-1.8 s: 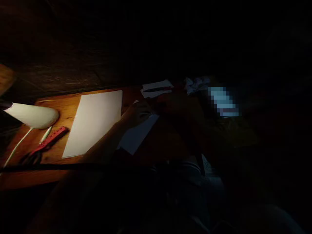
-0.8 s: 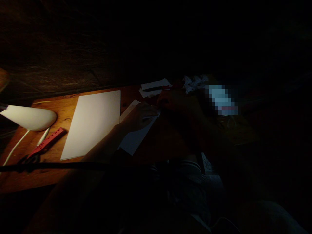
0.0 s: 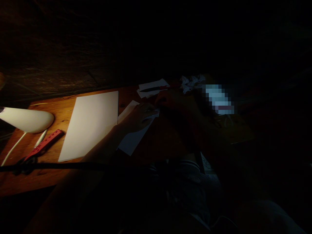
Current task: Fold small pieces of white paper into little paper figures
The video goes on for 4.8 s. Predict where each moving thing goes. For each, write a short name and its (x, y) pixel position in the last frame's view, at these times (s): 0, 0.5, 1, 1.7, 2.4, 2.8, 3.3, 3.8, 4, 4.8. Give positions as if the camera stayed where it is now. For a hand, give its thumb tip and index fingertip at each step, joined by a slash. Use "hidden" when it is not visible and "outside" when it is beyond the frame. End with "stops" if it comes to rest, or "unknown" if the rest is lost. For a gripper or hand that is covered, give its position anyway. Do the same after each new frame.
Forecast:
right hand: (158, 104)/(154, 106) (158, 104)/(153, 105) (158, 106)/(154, 106) (159, 105)/(156, 106) (158, 106)/(155, 106) (157, 105)/(153, 106) (155, 105)/(152, 100) stops

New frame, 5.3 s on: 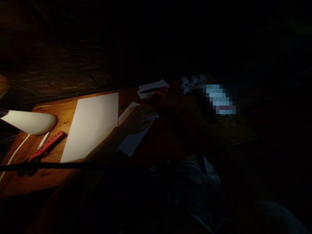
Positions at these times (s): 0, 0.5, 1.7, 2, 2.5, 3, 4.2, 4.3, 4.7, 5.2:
small folded white paper figure: (155, 116) (154, 115) (154, 114) (153, 113) (152, 112) (150, 113) (148, 113) stops
left hand: (151, 121)/(158, 115) (150, 121)/(158, 115) (151, 121)/(159, 114) (150, 121)/(158, 114) (150, 120)/(157, 113) (148, 119)/(154, 113) (146, 118)/(152, 112) stops
right hand: (156, 106)/(151, 100) (155, 106)/(152, 101) (156, 106)/(153, 100) (157, 105)/(153, 100) (155, 105)/(153, 102) (157, 109)/(154, 107) (156, 110)/(152, 110) stops

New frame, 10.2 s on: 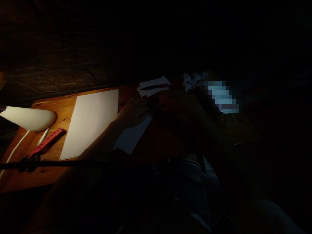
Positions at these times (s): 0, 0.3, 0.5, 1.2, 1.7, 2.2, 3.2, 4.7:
small folded white paper figure: (148, 112) (148, 112) hidden hidden hidden hidden (147, 112) (142, 104)
left hand: (145, 114)/(149, 113) (146, 114)/(151, 111) (145, 114)/(150, 112) (146, 114)/(149, 113) (145, 114)/(150, 113) (145, 113)/(149, 112) (145, 114)/(150, 111) (147, 106)/(142, 107)
right hand: (163, 108)/(159, 110) (163, 105)/(156, 104) (164, 109)/(156, 111) (164, 113)/(158, 114) (165, 108)/(158, 108) (164, 110)/(158, 111) (157, 106)/(155, 103) (144, 105)/(147, 105)

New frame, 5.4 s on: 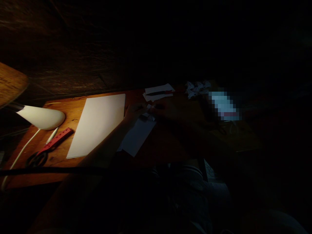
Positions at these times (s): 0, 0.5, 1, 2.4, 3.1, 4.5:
right hand: (147, 111)/(150, 112) (147, 115)/(153, 114) (147, 111)/(149, 109) (148, 114)/(148, 113) (145, 114)/(148, 114) (157, 115)/(157, 107)

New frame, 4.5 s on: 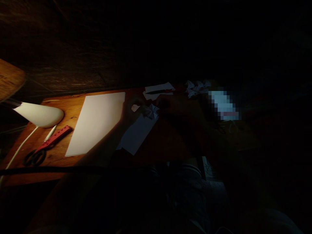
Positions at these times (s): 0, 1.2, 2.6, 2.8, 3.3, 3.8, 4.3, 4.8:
left hand: (147, 105)/(144, 106) (150, 116)/(156, 116) stops
right hand: (156, 113)/(157, 106) (159, 109)/(155, 110) (159, 108)/(155, 108) stops

